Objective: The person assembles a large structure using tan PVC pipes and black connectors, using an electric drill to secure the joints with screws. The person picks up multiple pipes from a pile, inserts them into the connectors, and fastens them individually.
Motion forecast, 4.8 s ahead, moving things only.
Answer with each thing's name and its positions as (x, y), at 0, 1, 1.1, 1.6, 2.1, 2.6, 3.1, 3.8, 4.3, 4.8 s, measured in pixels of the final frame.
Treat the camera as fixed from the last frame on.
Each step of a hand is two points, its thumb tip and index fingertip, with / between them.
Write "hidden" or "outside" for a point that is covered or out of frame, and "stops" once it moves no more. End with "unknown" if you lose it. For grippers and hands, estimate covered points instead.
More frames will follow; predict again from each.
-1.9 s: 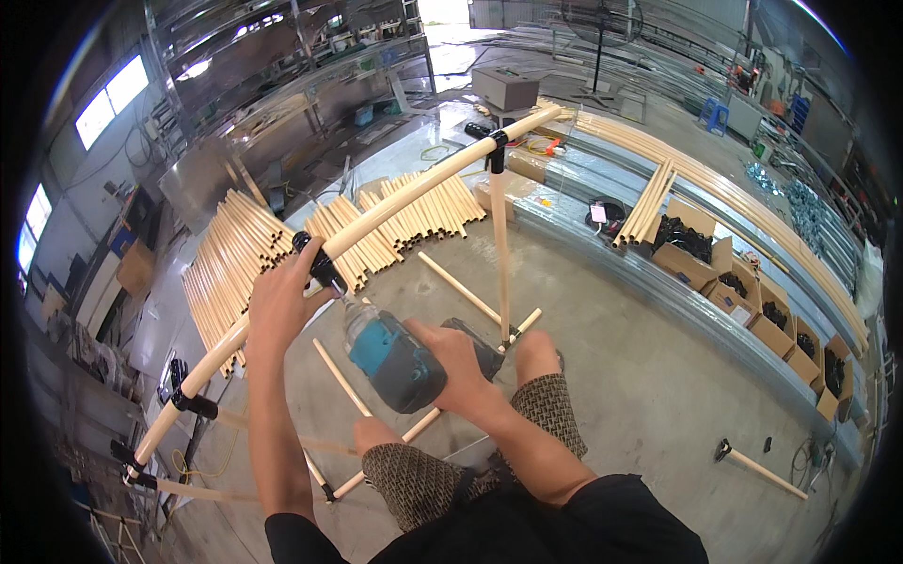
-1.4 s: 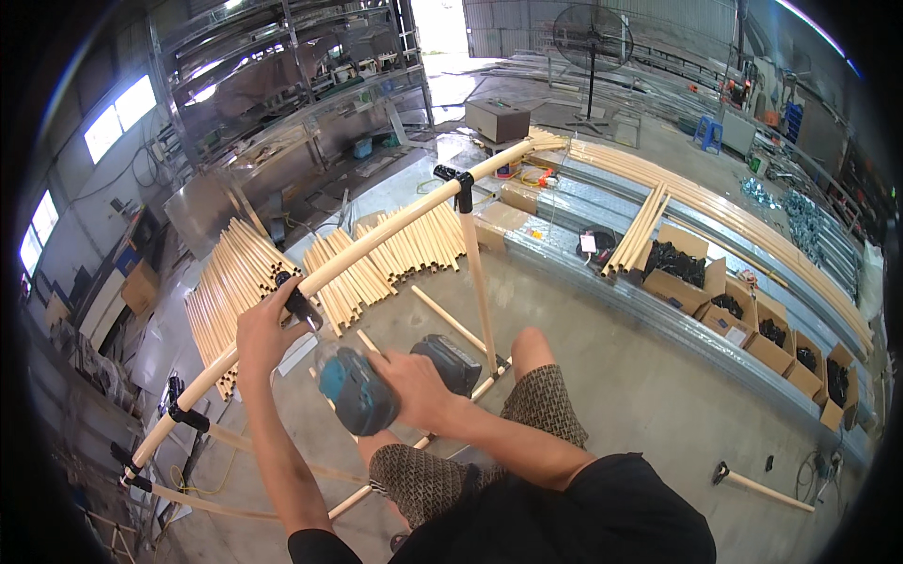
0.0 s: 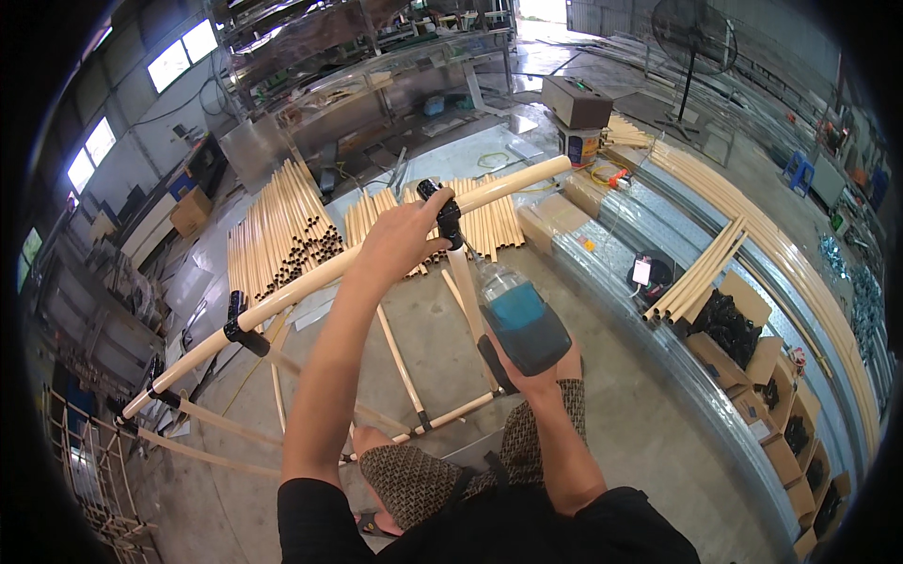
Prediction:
teal cordless drill: (519, 321) (536, 314) (540, 315) (545, 319) (526, 334) (530, 327) (535, 325) (549, 320) (546, 313) (529, 321)
right hand: (491, 344)/(503, 327) (513, 337)/(519, 320) (513, 333)/(519, 318) (511, 332)/(518, 326) (506, 344)/(516, 326) (505, 340)/(519, 315) (511, 344)/(518, 326) (514, 353)/(520, 328) (511, 335)/(517, 320) (507, 344)/(511, 323)

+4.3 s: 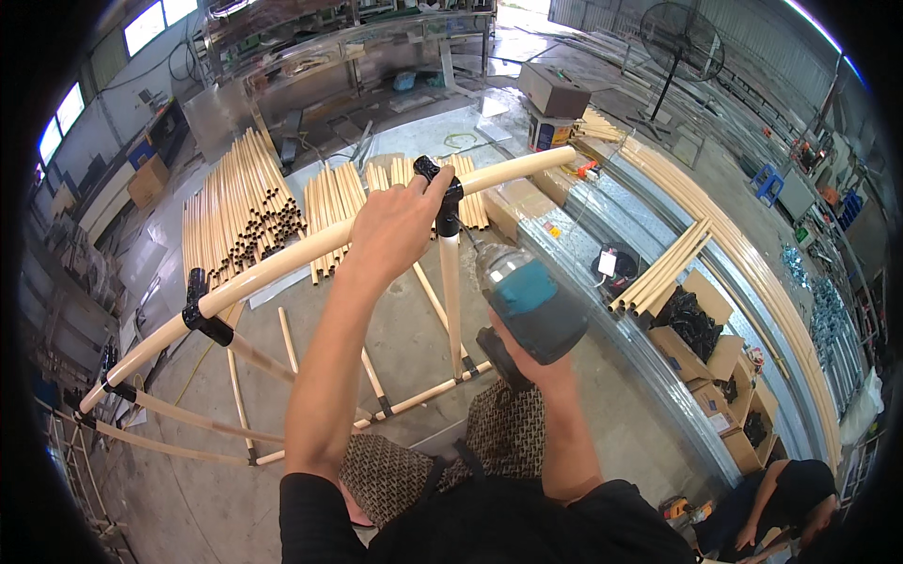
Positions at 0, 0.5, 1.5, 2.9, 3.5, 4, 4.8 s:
teal cordless drill: (532, 302) (517, 310) (466, 318) (583, 295) (549, 289) (554, 310) (550, 317)
tan pipe frame with black connectors: (279, 331) (279, 331) (279, 331) (311, 367) (317, 372) (331, 347) (374, 339)
left hand: (415, 214)/(441, 168) (413, 211)/(437, 171) (410, 215)/(427, 166) (426, 224)/(403, 196) (420, 226)/(396, 202) (472, 224)/(429, 200) (532, 162)/(531, 160)
right hand: (495, 323)/(502, 309) (493, 334)/(497, 311) (471, 343)/(487, 287) (577, 304)/(590, 283) (548, 296)/(556, 278) (559, 324)/(567, 306) (556, 334)/(567, 319)

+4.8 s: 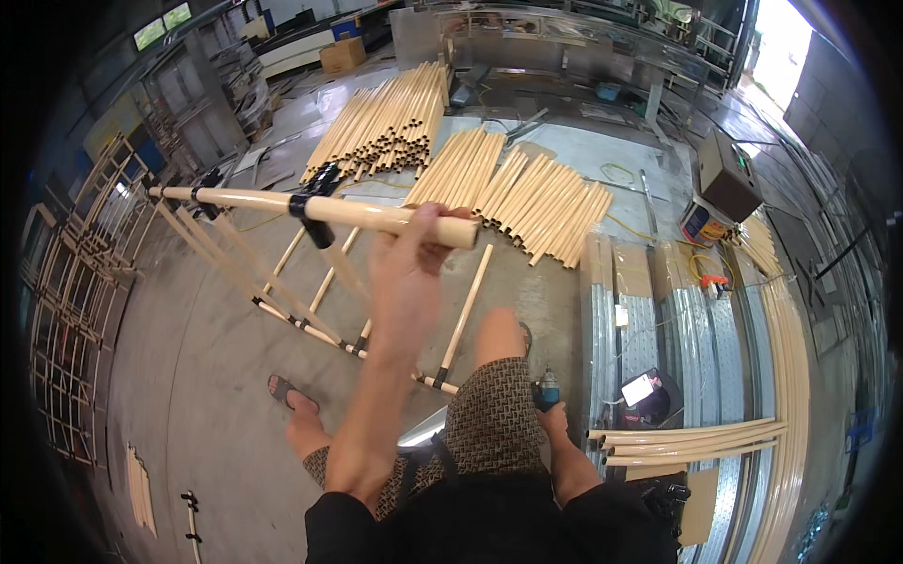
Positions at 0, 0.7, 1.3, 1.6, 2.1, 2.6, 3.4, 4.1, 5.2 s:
teal cordless drill: (546, 392) (543, 393) (546, 392) (545, 390) (554, 388) (572, 354) (572, 353) (560, 333) hidden
tan pipe frame with black connectors: (289, 275) (271, 307) (272, 300) (267, 304) (269, 302) (249, 293) (312, 298) stops
left hand: (435, 205)/(457, 203) (283, 278)/(302, 276) (310, 306)/(327, 293) (305, 306)/(320, 291) (322, 315)/(332, 295) (322, 341)/(335, 312) (335, 391)/(361, 357) (452, 384)/(443, 390) (467, 389)/(467, 397)
right hand: (535, 411)/(560, 408) (533, 411)/(557, 405) (539, 409)/(560, 402) (532, 407)/(559, 399) (541, 398)/(559, 398) (562, 362)/(582, 361) (571, 368)/(586, 376) (524, 246)/(539, 254) (514, 238)/(542, 241)

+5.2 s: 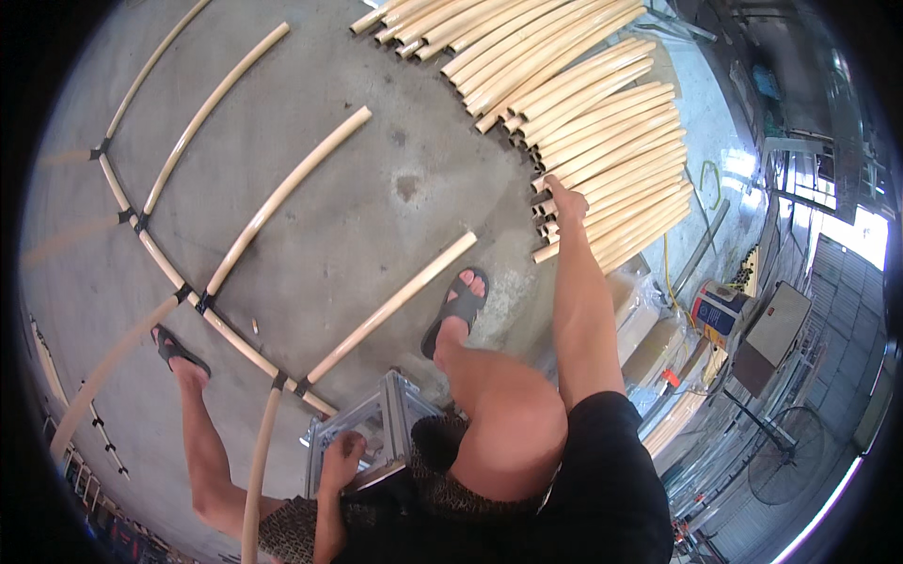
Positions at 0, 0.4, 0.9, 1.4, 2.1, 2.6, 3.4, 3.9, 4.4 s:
bundle of tan pipes: hidden (604, 165) (636, 185) (579, 219) (509, 238) (412, 322) (98, 232) (255, 294) (275, 321)
single tan pipe: hidden hidden hidden hidden hidden (639, 223) (496, 300) (306, 345) (306, 313)
left hand: (362, 444)/(359, 441) (358, 442)/(356, 439) (366, 410)/(363, 405) (552, 277)/(528, 261) (440, 312)/(441, 292) (386, 405)/(380, 379) (314, 492)/(293, 434) (339, 437)/(316, 389) (360, 433)/(345, 397)
right hand: (539, 177)/(571, 200) (538, 186)/(591, 206) (589, 224)/(587, 225) (485, 295)/(511, 274) (533, 245)/(536, 251) (604, 229)/(598, 237) (563, 145)/(355, 62) (264, 325)/(231, 283) (291, 350)/(283, 330)

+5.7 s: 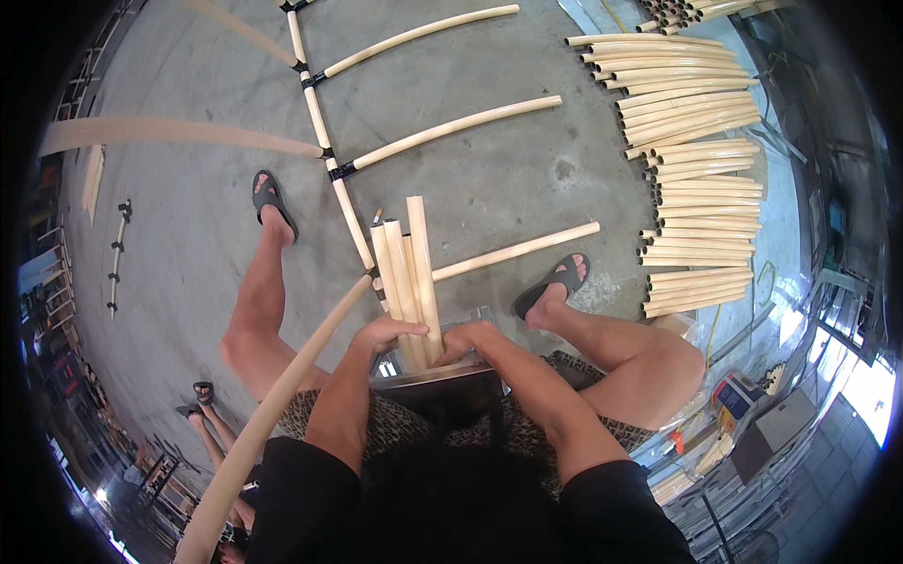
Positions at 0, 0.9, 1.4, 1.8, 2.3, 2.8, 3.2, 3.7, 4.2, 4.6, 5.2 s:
teal cordless drill: hidden hidden hidden hidden hidden (552, 398) (537, 385) (434, 410) (416, 419) (414, 398) (346, 381)
bundle of tan pipes: (401, 293) (429, 319) (424, 326) (403, 324) (377, 313) (385, 311) (340, 263) stops
single tan pipe: (425, 282) (451, 296) hidden hidden hidden hidden hidden hidden (343, 287) (341, 231) (488, 97)
left hand: (425, 331)/(428, 317) (418, 326)/(406, 315) (432, 301)/(431, 270) (418, 313)/(419, 278) (411, 318)/(410, 291) (392, 339)/(390, 313) (367, 354)/(380, 330) (342, 348)/(342, 338) (345, 297)/(347, 293) (355, 222)/(362, 207) (388, 182)/(398, 166)
right hand: (437, 371)/(449, 354) (441, 279)/(445, 259) (436, 295)/(438, 274) (422, 321)/(433, 286) (430, 310)/(442, 281) (540, 396)/(564, 402) (522, 387)/(536, 396) (415, 406)/(437, 414) (401, 404)/(421, 417) (393, 393)/(408, 408) (328, 373)/(331, 382)

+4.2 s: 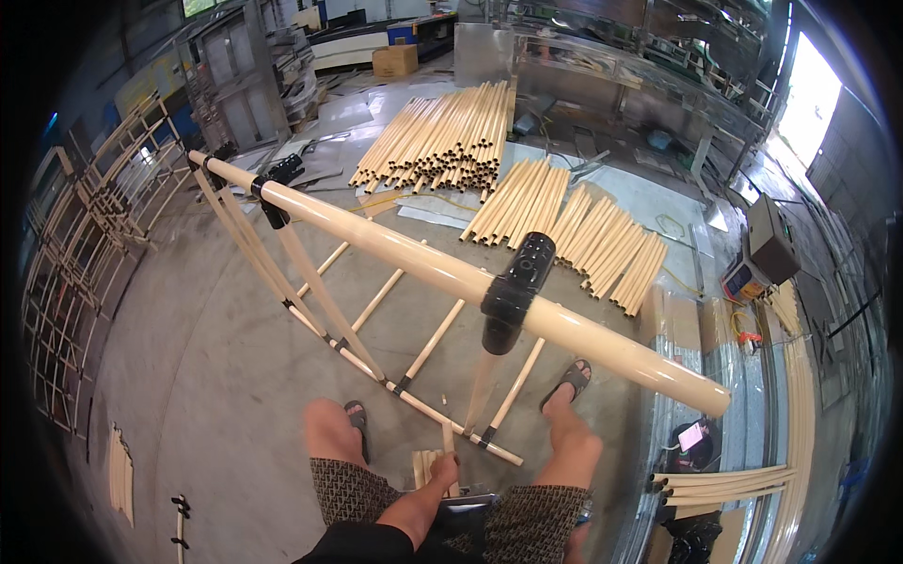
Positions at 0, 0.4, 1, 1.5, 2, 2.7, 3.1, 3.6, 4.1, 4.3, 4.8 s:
teal cordless drill: (583, 517) (567, 510) (504, 535) outside outside (679, 522) (728, 391) (745, 342) (759, 271) (756, 261) (768, 287)
single tan pipe: (450, 460) (430, 395) (466, 242) (521, 149) (582, 183) (609, 194) (613, 189) (612, 194) (617, 195) (612, 193) (609, 184)
left hand: (456, 464)/(456, 463) (436, 379)/(434, 373) (454, 297)/(451, 296) (542, 143)/(539, 152) (597, 160)/(599, 176) (624, 170)/(626, 188) (632, 181)/(632, 191) (634, 191)/(632, 193) stops
right hand: (560, 517)/(585, 515) (549, 520)/(570, 524) (484, 539)/(492, 549) outside outside (573, 491)/(659, 496) (599, 412)/(685, 404) (606, 399)/(696, 378) (638, 367)/(701, 347) (635, 373)/(703, 348) (643, 399)/(709, 384)

